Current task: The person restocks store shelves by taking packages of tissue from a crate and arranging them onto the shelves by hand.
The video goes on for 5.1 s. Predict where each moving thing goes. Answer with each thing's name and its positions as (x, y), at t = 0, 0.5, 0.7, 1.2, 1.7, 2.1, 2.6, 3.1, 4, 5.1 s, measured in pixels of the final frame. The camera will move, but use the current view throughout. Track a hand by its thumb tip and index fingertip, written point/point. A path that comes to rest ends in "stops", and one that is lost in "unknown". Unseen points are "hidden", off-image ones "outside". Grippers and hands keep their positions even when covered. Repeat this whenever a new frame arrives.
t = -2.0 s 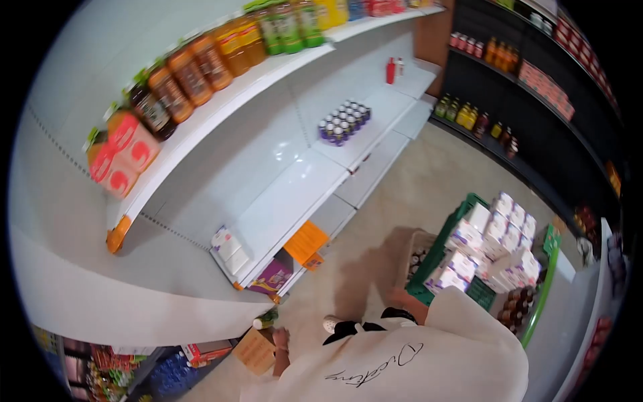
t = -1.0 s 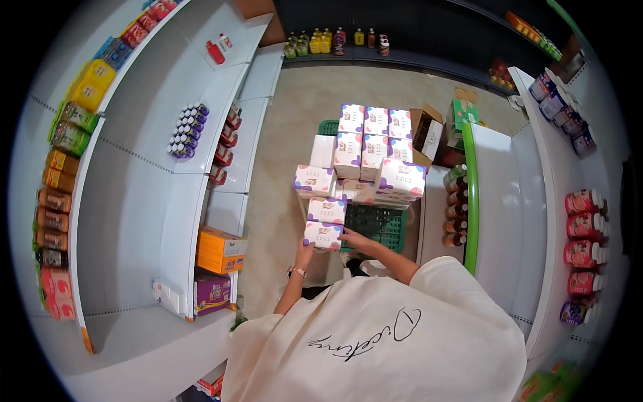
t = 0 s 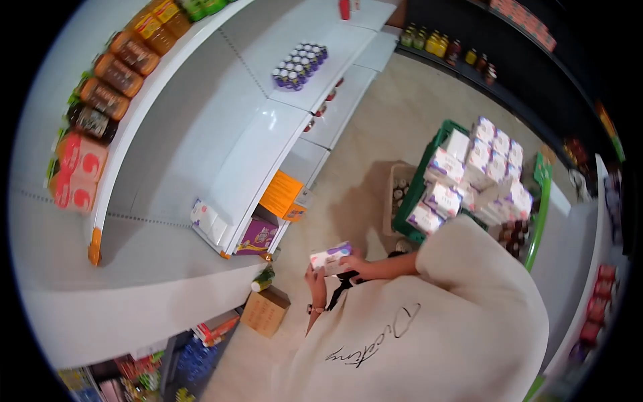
white and purple tissue pack: (332, 258) (286, 278) (279, 277) (271, 255) (233, 236) (244, 215) (223, 185) (223, 185) (223, 185) (253, 208)
left hand: (323, 268)/(316, 262) (271, 287)/(265, 282) (261, 287)/(256, 284) (262, 268)/(257, 266) (229, 244)/(222, 246) (233, 219)/(230, 219) (288, 258)/(288, 256) (281, 309)/(284, 311) (312, 306)/(314, 308) (247, 222)/(247, 220)
right hand: (340, 264)/(346, 255) (286, 283)/(295, 276) (276, 278)/(285, 270) (265, 245)/(269, 238) (226, 228)/(229, 220) (235, 204)/(238, 201) (297, 243)/(300, 241) (318, 251)/(322, 250) (305, 264)/(305, 262) (254, 203)/(257, 191)

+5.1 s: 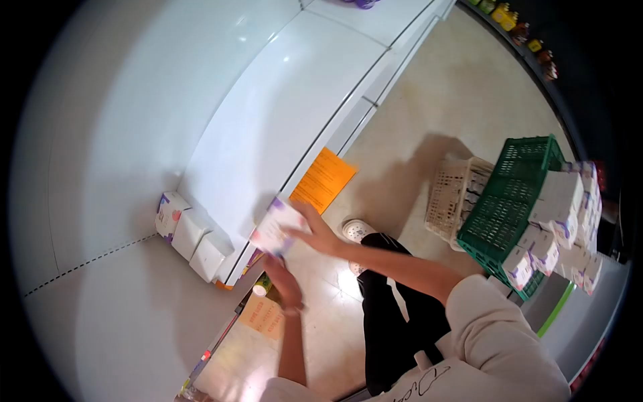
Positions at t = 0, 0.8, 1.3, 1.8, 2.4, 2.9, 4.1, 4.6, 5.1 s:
white and purple tissue pack: (277, 227) outside hidden hidden hidden hidden hidden hidden hidden
right hand: (287, 233)/(291, 203) outside unknown

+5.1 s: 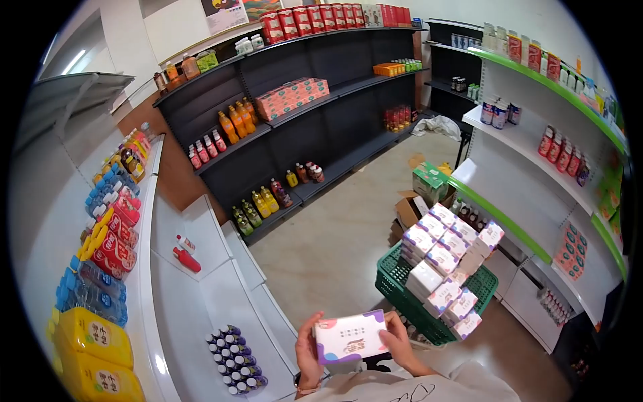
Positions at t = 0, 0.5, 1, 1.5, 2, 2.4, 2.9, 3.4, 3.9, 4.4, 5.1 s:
white and purple tissue pack: (352, 337) (293, 255) (294, 193) (282, 141) (292, 133) (314, 114) (342, 93) (348, 83) (343, 77) (338, 83) (328, 83)
left hand: (299, 337)/(317, 315) (264, 259)/(267, 247) (273, 188)/(277, 186) (267, 136)/(273, 136) (281, 129)/(287, 129) (306, 110)/(310, 109) (337, 91)/(339, 86) (344, 82)/(344, 78) (339, 79)/(335, 77) (339, 86)/(333, 87) (330, 85)/(322, 88)
right hand: (378, 332)/(383, 328) (316, 244)/(317, 247) (310, 192)/(314, 194) (296, 141)/(299, 144) (304, 133)/(306, 136) (325, 115)/(326, 118) (352, 98)/(352, 100) (357, 87)/(357, 88) (350, 78)/(351, 79) (341, 82)/(340, 81) (333, 84)/(331, 80)

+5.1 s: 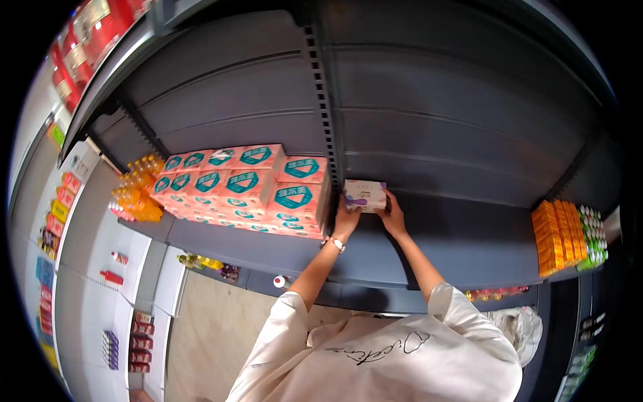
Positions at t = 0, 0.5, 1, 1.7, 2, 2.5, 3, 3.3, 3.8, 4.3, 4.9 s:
left hand: (360, 207)/(342, 194) (319, 283)/(320, 273) (183, 333)/(181, 327) (142, 331)/(143, 327) (118, 321)/(116, 317) (134, 344)/(134, 342) (118, 389)/(118, 388) (133, 397)/(133, 397) outside outside outside
right hand: (376, 209)/(385, 188) (313, 288)/(312, 282) (178, 337)/(173, 336) (135, 332)/(132, 333) (117, 323)/(114, 324) (130, 346)/(127, 348) (117, 389)/(116, 391) (127, 396)/(129, 401) outside outside unknown

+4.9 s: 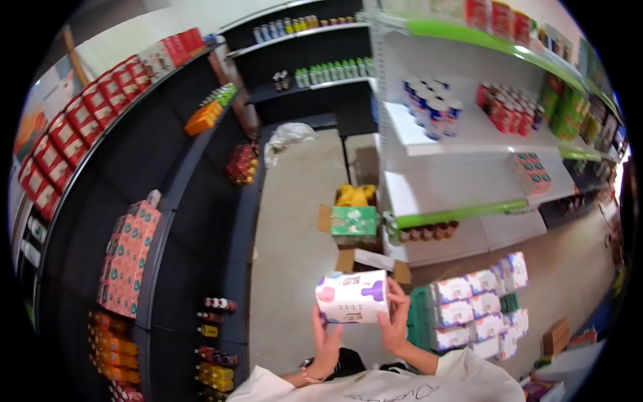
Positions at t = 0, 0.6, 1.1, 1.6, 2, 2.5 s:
white and purple tissue pack: (353, 296) (261, 316) (217, 250) (217, 207) (201, 194) (178, 187)
left hand: (343, 331)/(321, 304) (223, 361)/(213, 325) (180, 261)/(181, 246) (202, 213)/(191, 209) (189, 194)/(181, 196) (170, 188)/(162, 191)
right hand: (378, 317)/(391, 297) (250, 327)/(263, 276) (208, 249)/(213, 212) (210, 189)/(217, 180) (195, 179)/(200, 175) (176, 182)/(176, 169)

